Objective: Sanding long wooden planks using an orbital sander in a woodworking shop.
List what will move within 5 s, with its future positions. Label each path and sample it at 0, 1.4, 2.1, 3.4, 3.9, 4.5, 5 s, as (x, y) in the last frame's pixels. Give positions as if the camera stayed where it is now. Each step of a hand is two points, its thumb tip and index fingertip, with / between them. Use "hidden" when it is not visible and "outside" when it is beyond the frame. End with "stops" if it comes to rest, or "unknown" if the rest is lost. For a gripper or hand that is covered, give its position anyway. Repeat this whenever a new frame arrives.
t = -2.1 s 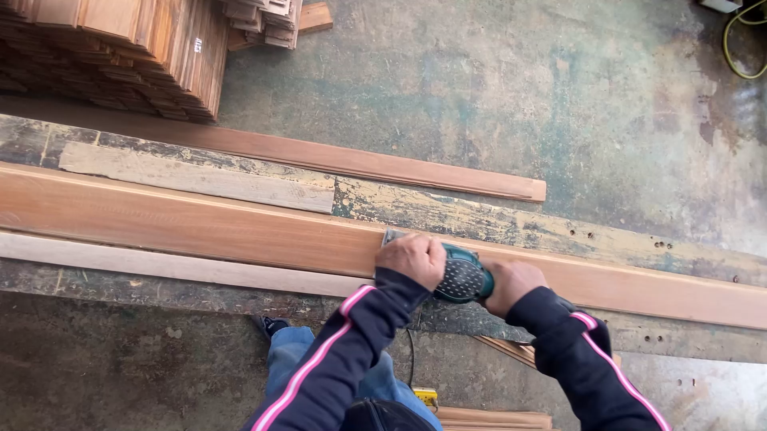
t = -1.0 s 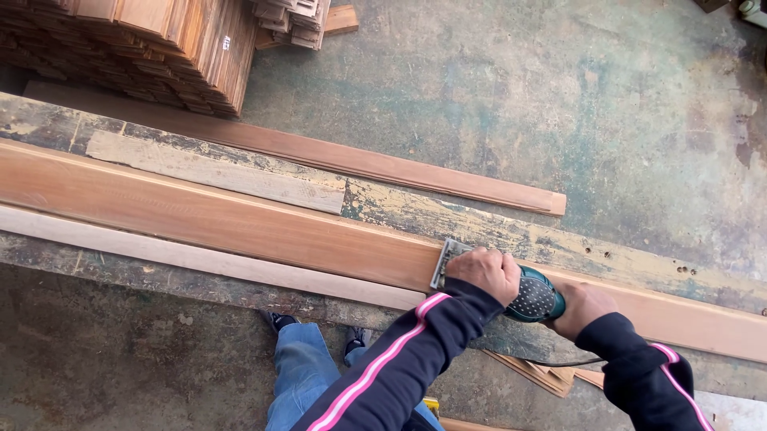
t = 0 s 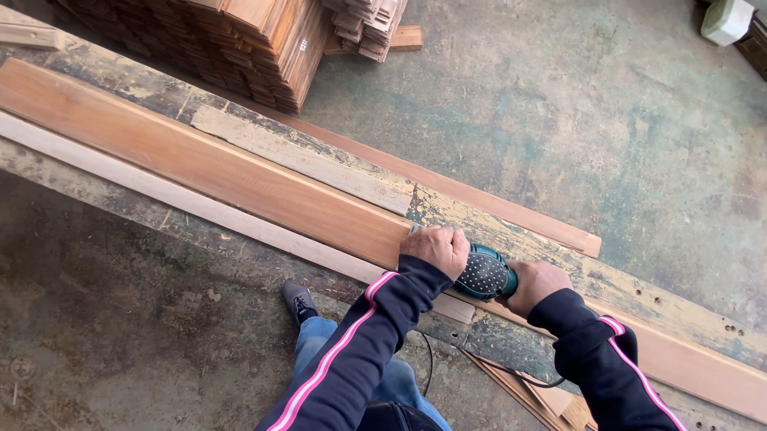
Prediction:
teal and black orbital sander: (478, 272) (577, 332) (433, 249) outside (765, 417) (643, 356) (728, 370)
left hand: (459, 231)/(451, 245) (573, 292)/(560, 302) (412, 205)/(404, 216) outside/(745, 362) (766, 380)/(744, 391) (630, 317)/(612, 325) (724, 332)/(701, 341)
right hand: (495, 298)/(502, 278) (594, 356)/(602, 346) (475, 284)/(480, 274) outside outside (685, 384)/(678, 367) (733, 393)/(736, 370)

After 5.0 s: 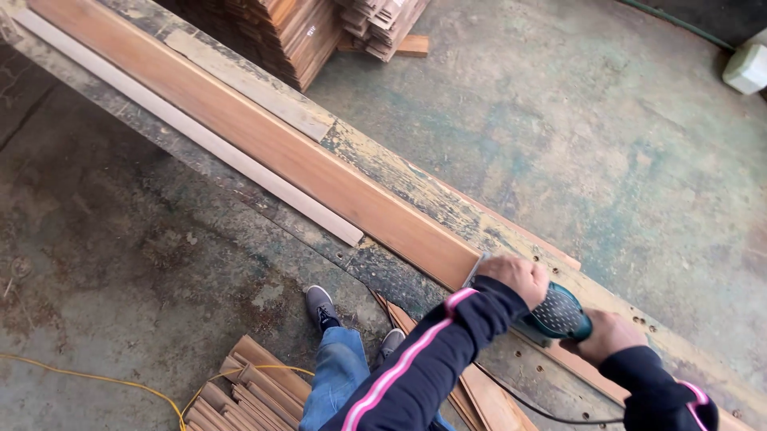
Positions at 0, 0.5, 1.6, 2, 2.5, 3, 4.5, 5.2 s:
teal and black orbital sander: (552, 312) (532, 310) (331, 178) (311, 173) (301, 175) (274, 164) (177, 98) (154, 81)
left hand: (536, 262)/(526, 276) (517, 261)/(511, 271) (314, 130)/(315, 145) (293, 125)/(297, 143) (278, 125)/(283, 144) (248, 113)/(256, 132) (154, 50)/(161, 70) (131, 35)/(132, 56)
right hand: (563, 344)/(577, 328) (542, 337)/(558, 325) (347, 201)/(359, 191) (329, 196)/(339, 186) (313, 200)/(328, 186) (283, 190)/(300, 177) (191, 127)/(215, 119) (176, 110)/(192, 108)

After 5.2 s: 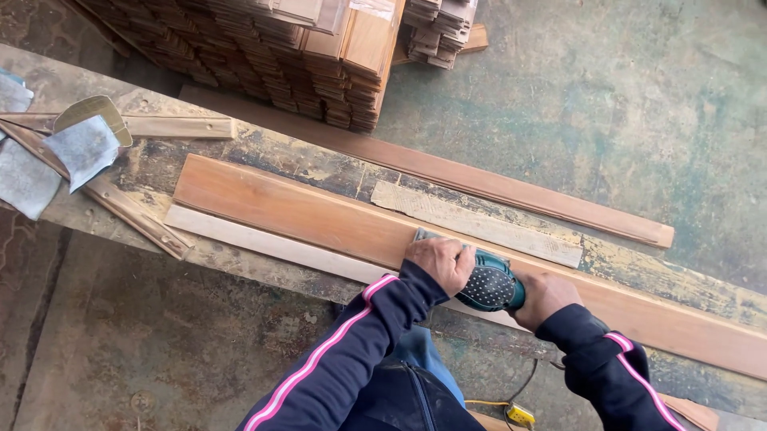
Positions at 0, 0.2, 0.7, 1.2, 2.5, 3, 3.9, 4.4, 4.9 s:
teal and black orbital sander: (484, 281) (465, 274) (419, 260) (381, 241) (474, 265) (384, 229) (423, 228) (543, 279) (517, 282)
left hand: (472, 249)/(457, 264) (451, 243)/(435, 256) (401, 225)/(394, 240) (362, 204)/(355, 221) (455, 227)/(450, 238) (359, 189)/(357, 201) (403, 186)/(398, 201) (528, 238)/(519, 247) (501, 243)/(493, 253)
right hand: (508, 302)/(513, 290) (490, 294)/(493, 283) (446, 282)/(454, 268) (421, 262)/(423, 249) (489, 288)/(501, 270) (406, 255)/(414, 235) (443, 259)/(453, 241) (552, 306)/(567, 291) (529, 308)/(541, 288)

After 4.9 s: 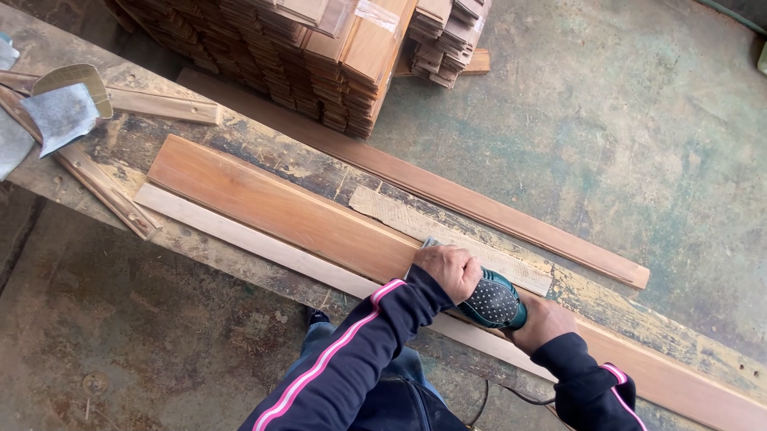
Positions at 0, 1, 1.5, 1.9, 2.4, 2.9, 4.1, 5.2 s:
teal and black orbital sander: (488, 299) (297, 222) (393, 275) (477, 321) (418, 288) (353, 254) (571, 333) (382, 246)
left hand: (475, 258)/(467, 267) (274, 176)/(272, 194) (370, 232)/(363, 247) (456, 280)/(444, 294) (398, 247)/(390, 261) (329, 212)/(324, 227) (559, 295)/(548, 306) (362, 204)/(356, 219)
right hand: (498, 327)/(512, 308) (325, 249)/(338, 231) (412, 302)/(425, 281) (496, 348)/(501, 323) (443, 316)/(450, 295) (378, 280)/(392, 265) (579, 356)/(585, 332) (409, 273)/(418, 257)

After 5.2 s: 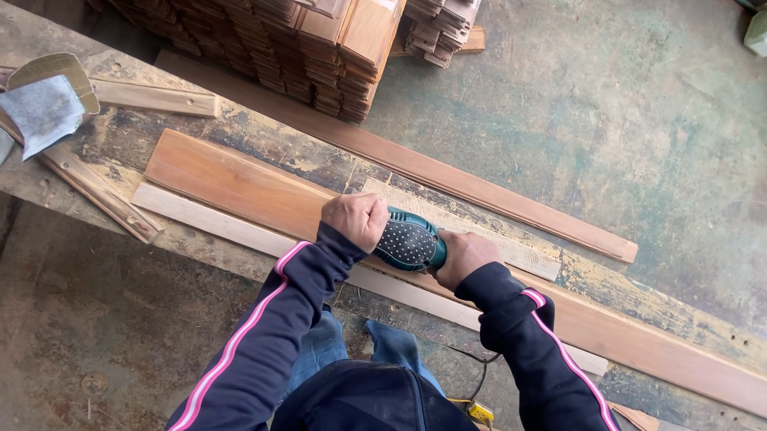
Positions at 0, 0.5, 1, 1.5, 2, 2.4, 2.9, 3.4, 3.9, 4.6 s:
teal and black orbital sander: (403, 241) (497, 287) (595, 332) (573, 319) (461, 264) (376, 224) (414, 241) (538, 311) (479, 314) (302, 237)
left hand: (383, 200)/(376, 215) (483, 248)/(473, 262) (592, 294)/(581, 302) (565, 280)/(554, 289) (442, 225)/(434, 237) (350, 180)/(346, 200) (394, 196)/(391, 212) (527, 270)/(517, 280) (463, 276)/(457, 284) (275, 180)/(277, 199)
right hand: (429, 267)/(438, 250) (507, 313)/(520, 295) (596, 353)/(611, 342) (574, 340)/(586, 323) (478, 290)/(488, 271) (403, 253)/(411, 233) (436, 272)/(445, 253) (541, 335)/(557, 319) (490, 337)/(504, 320) (318, 266)/(338, 245)

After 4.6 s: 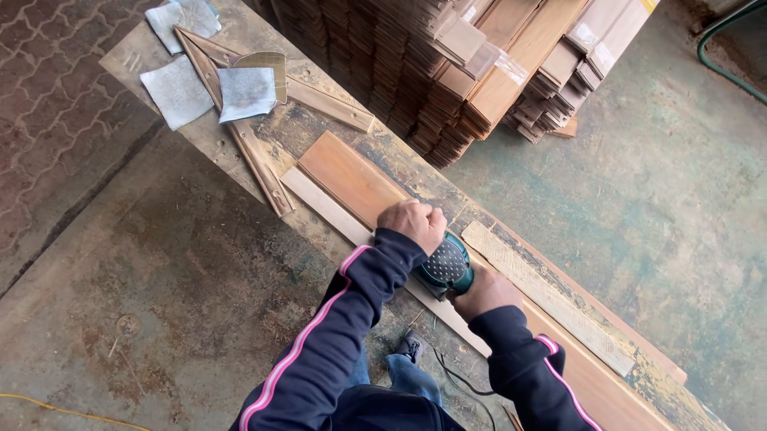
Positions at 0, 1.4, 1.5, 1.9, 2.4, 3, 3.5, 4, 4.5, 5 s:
teal and black orbital sander: (441, 262) (436, 203) (465, 229) (529, 326) (485, 277) (374, 168) (400, 196) (521, 294) (617, 373) (583, 324)
left hand: (439, 207)/(428, 223) (426, 147)/(420, 161) (459, 169)/(451, 184) (542, 279)/(524, 284) (493, 229)/(483, 238) (375, 119)/(364, 140) (418, 153)/(401, 168) (564, 264)/(543, 264) (672, 349)/(648, 347) (632, 298)/(609, 298)
right hand: (447, 293)/(465, 279) (442, 230)/(459, 214) (469, 260)/(486, 250) (526, 360)/(546, 354) (488, 311)/(505, 301) (384, 204)/(398, 199) (400, 240)/(414, 236) (499, 316)/(518, 324) (588, 386)/(604, 401) (562, 343)/(576, 352)

